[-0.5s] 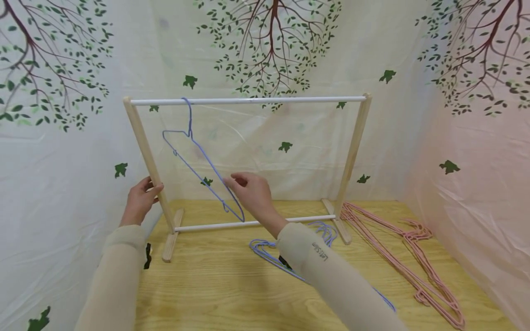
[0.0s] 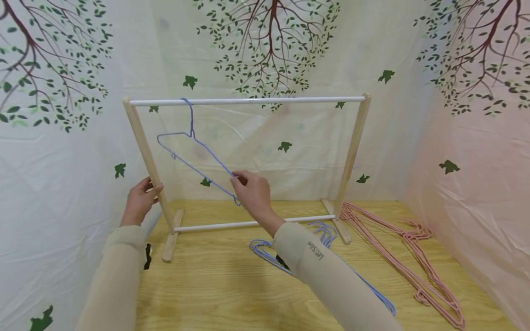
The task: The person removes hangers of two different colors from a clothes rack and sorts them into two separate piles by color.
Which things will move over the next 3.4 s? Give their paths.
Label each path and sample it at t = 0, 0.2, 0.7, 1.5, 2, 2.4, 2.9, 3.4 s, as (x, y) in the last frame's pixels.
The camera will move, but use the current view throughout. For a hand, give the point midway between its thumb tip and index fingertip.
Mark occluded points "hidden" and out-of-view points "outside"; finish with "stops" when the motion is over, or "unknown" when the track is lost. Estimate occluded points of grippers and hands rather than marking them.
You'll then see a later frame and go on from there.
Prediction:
blue clothes hanger: (193, 137) (193, 139) (209, 131) (266, 165) (286, 207) (295, 228) (303, 239) (323, 238)
right hand: (231, 176) (234, 175) (253, 172) (311, 205) (337, 246) (349, 270) (358, 280) (370, 278)

